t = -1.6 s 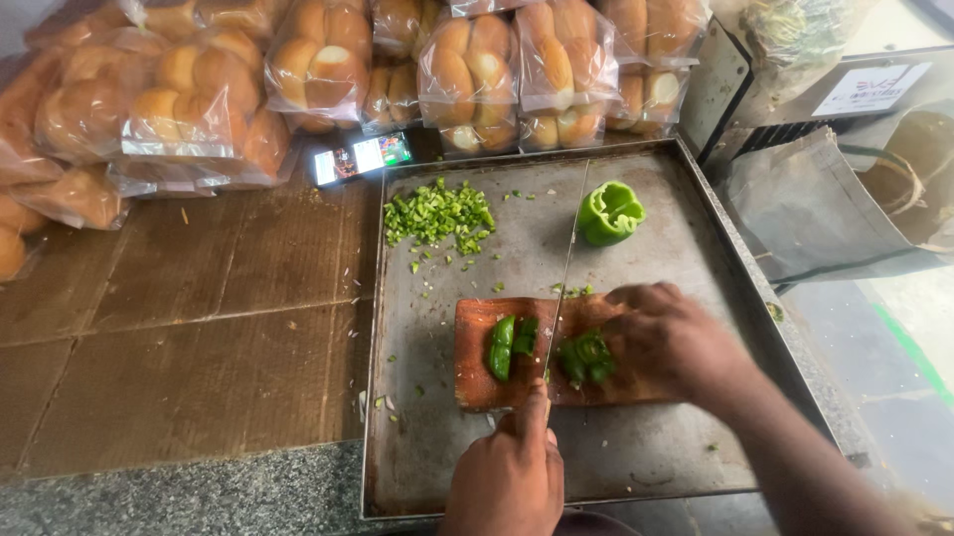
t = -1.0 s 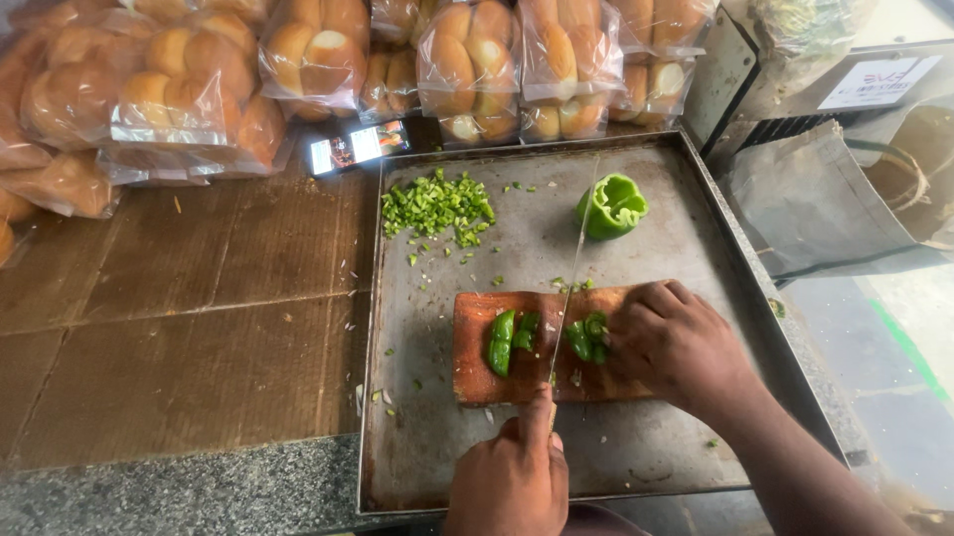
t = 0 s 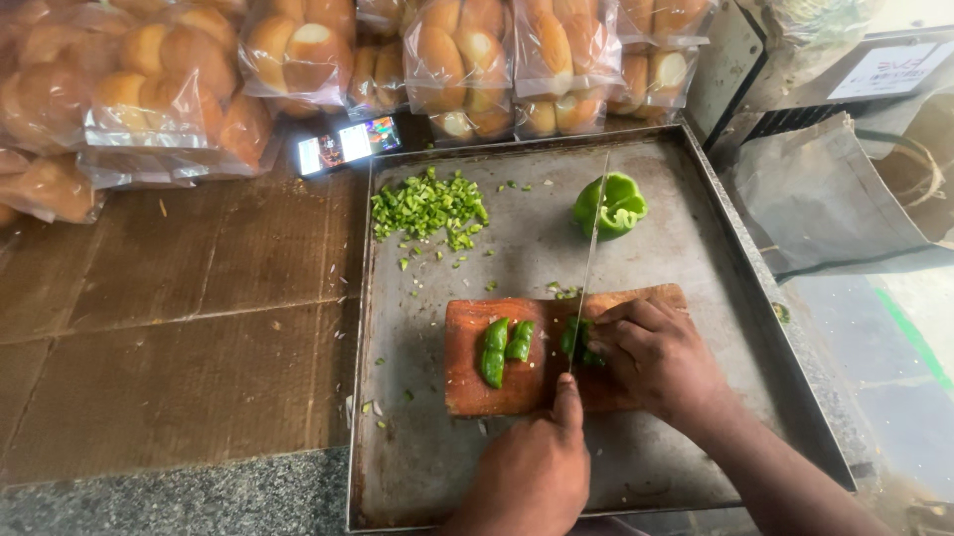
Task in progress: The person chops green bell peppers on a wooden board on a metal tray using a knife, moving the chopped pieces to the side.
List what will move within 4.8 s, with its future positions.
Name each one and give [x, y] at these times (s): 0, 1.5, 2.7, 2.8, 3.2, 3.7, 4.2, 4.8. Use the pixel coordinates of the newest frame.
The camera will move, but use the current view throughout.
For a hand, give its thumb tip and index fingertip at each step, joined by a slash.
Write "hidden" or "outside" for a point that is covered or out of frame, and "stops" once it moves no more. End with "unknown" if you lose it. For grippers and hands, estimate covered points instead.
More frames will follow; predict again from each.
long knife with wooden handle: [586, 286] [611, 274] [452, 310] [438, 328] [430, 315] [442, 313] [445, 315] [454, 319]
bunch of cut green pepper pieces: [581, 341] [594, 336] [508, 345] [503, 346] [498, 353] [506, 364] stops
left hand: [574, 449]/[556, 381] [589, 429]/[577, 366] [469, 471]/[442, 424] [461, 483]/[430, 436] [451, 479]/[422, 432] [458, 478]/[431, 430] stops
right hand: [602, 351]/[600, 338] [625, 348]/[625, 322] [543, 355]/[525, 316] [534, 360]/[522, 326] [525, 376]/[523, 355] [528, 380]/[516, 332] [615, 356]/[581, 341] [554, 398]/[543, 369]

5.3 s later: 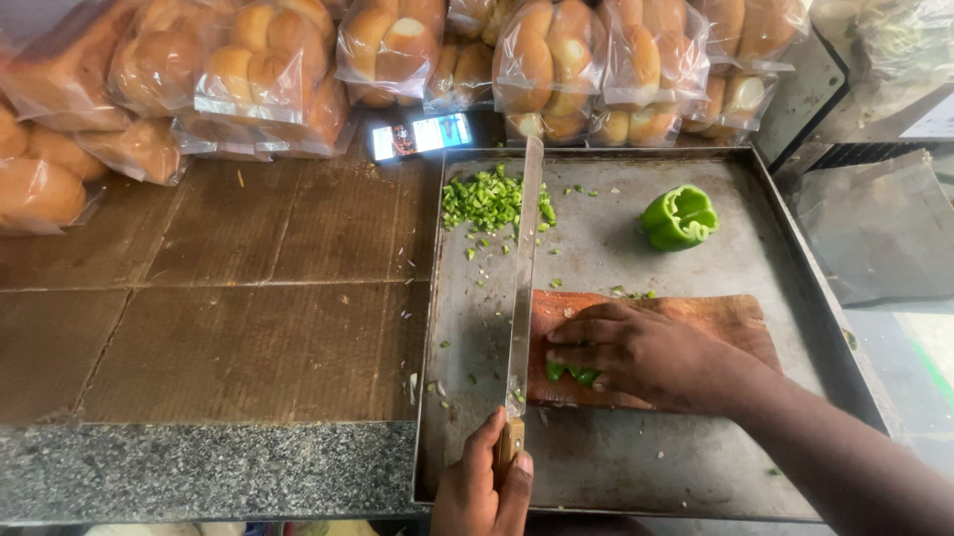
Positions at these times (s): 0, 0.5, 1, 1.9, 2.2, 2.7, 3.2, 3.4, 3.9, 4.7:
long knife with wooden handle: [522, 310] [545, 304] [562, 300] [571, 297] [574, 295] [586, 302] [582, 301] [590, 284] [590, 301] [594, 286]
bunch of cut green pepper pieces: [571, 368] [570, 346] [571, 343] [564, 339] [564, 337] [572, 336] [572, 338] [573, 338] [575, 340] [567, 338]
left hand: [522, 461]/[499, 412] [531, 460]/[519, 401] [534, 456]/[526, 385] [561, 421]/[550, 362] [563, 427]/[552, 369] [570, 443]/[559, 374] [572, 426]/[564, 358] [586, 421]/[569, 361] [580, 448]/[567, 374] [587, 428]/[573, 360]
right hand: [591, 398]/[554, 360] [583, 380]/[578, 339] [583, 371]/[587, 352] [594, 366]/[586, 337] [595, 365]/[584, 347] [609, 371]/[608, 345] [616, 374]/[601, 337] [609, 363]/[602, 340] [613, 373]/[605, 345] [615, 371]/[603, 343]

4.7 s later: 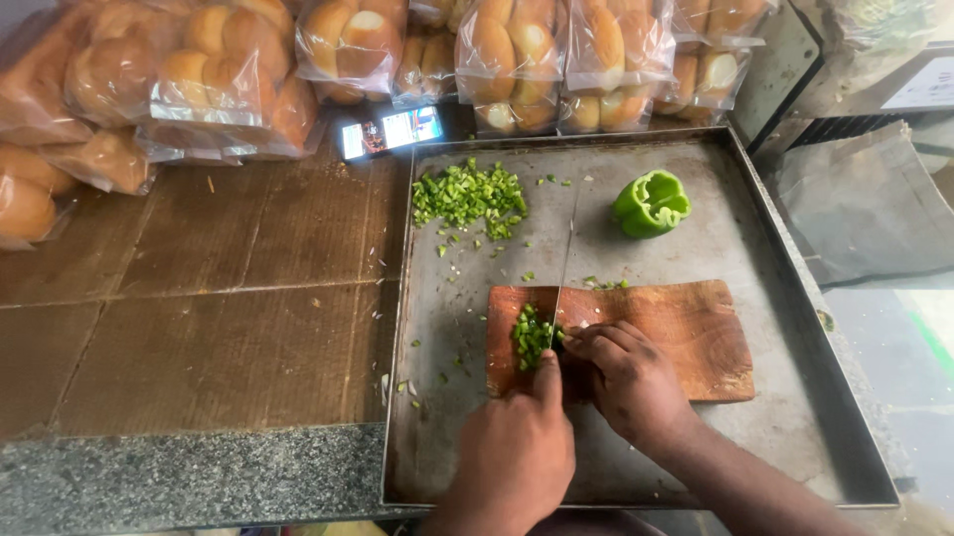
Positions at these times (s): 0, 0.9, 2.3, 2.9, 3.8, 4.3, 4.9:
long knife with wooden handle: [560, 283] [562, 295] [580, 288] [591, 289] [598, 303] [572, 285] [578, 292]
left hand: [556, 426]/[543, 359] [546, 442]/[536, 374] [570, 413]/[561, 353] [573, 417]/[567, 356] [567, 449]/[561, 379] [549, 430]/[541, 366] [560, 422]/[553, 356]
right hand: [586, 368]/[572, 340] [589, 372]/[579, 343] [594, 374]/[586, 350] [597, 370]/[595, 348] [623, 363]/[620, 348] [583, 357]/[586, 335] [587, 363]/[587, 342]

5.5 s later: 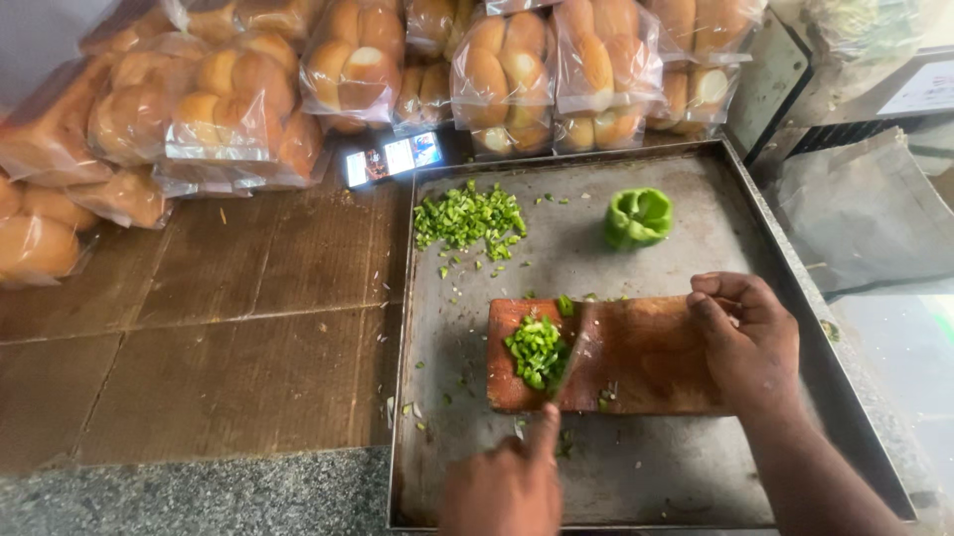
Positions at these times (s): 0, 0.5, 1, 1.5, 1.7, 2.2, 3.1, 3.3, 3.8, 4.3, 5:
long knife with wooden handle: [578, 342] [532, 305] [544, 334] [460, 273] [500, 310] [552, 286] [558, 293] [516, 298] [420, 300] [377, 318] [354, 325]
bunch of cut green pepper pieces: [537, 351] [484, 312] [429, 296] stops
cored green bell pepper: [638, 219] [584, 206] [620, 188] [556, 327] [541, 329] [543, 329] [574, 325] [642, 300] [689, 252] [652, 248] [612, 244]
green bell pepper half: hidden hidden hidden hidden hidden hidden [523, 316] [523, 316] [523, 316] [523, 316] [433, 286]
left hand: [549, 458]/[547, 395] [495, 449]/[497, 392] [480, 472]/[491, 419] [446, 408]/[425, 353] [479, 458]/[462, 395] [532, 449]/[520, 387] [539, 437]/[528, 384] [512, 453]/[494, 413] [459, 443]/[428, 409] [447, 444]/[412, 422] [444, 449]/[391, 420]
right hand: [696, 295]/[699, 282] [583, 266]/[593, 199] [612, 230]/[629, 157] [583, 357]/[567, 283] [562, 350]/[571, 284] [564, 368]/[573, 296] [565, 373]/[592, 291] [657, 322]/[656, 260] [683, 266]/[689, 224] [543, 251]/[518, 227] [464, 288]/[461, 273]

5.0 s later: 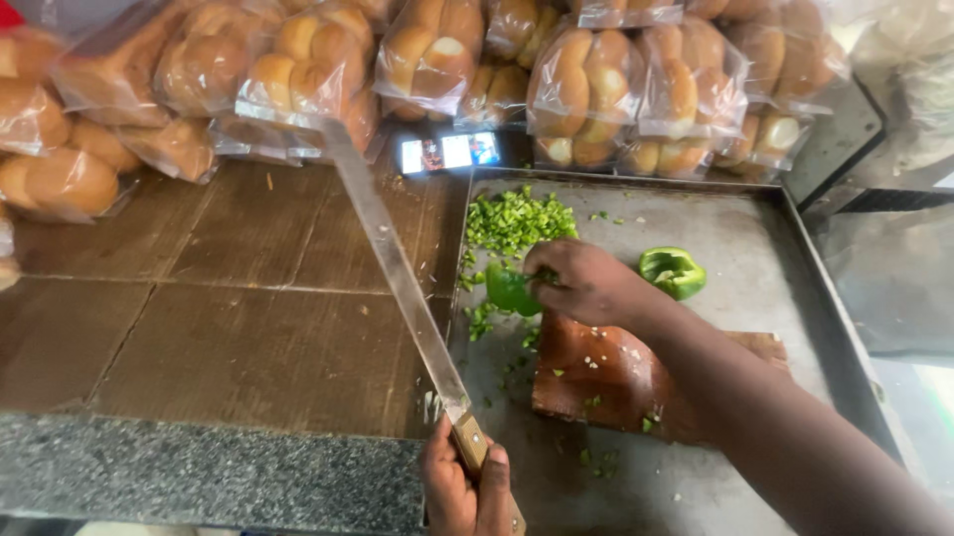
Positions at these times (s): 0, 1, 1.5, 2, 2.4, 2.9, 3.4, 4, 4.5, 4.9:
long knife with wooden handle: [416, 313] [591, 320] [582, 328] [590, 319] [593, 305] [597, 313] [595, 325] [612, 306] [608, 305] [617, 295]
green bell pepper half: [513, 287] [613, 356] [616, 352] [620, 354] [619, 354] [619, 357] stops
left hand: [494, 455]/[440, 416] [554, 469]/[550, 397] [551, 486]/[544, 409] [566, 475]/[547, 402] [575, 454]/[559, 391] [579, 468]/[560, 397] [577, 483]/[561, 408] [582, 459]/[569, 391] [582, 457]/[567, 398] [589, 451]/[575, 386]
right hand: [535, 294]/[531, 277] [626, 400]/[620, 341] [622, 392]/[631, 339] [619, 390]/[629, 342] [621, 391]/[629, 339] [628, 391]/[628, 340] [629, 393]/[631, 344] [627, 389]/[632, 345] [628, 389]/[633, 348] [631, 390]/[637, 351]

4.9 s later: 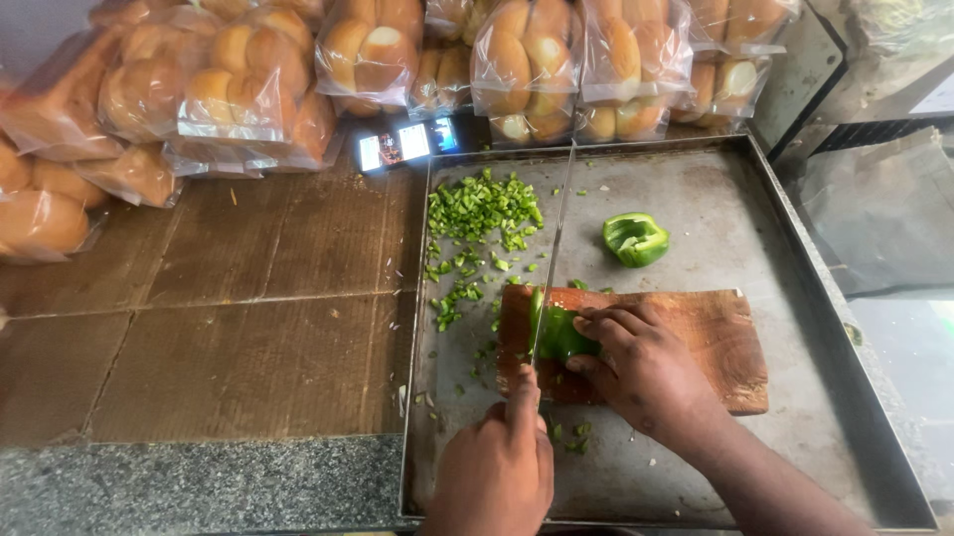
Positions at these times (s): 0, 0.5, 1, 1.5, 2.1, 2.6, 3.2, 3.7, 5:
long knife with wooden handle: [553, 271] [552, 289] [556, 275] [564, 293] [562, 277] [558, 286] [555, 273] [558, 284] [569, 286]
left hand: [540, 429]/[523, 367] [540, 460]/[522, 386] [548, 426]/[533, 369] [544, 456]/[529, 391] [547, 436]/[532, 374] [541, 445]/[529, 381] [539, 427]/[526, 366] [541, 442]/[531, 375] [543, 454]/[538, 386]

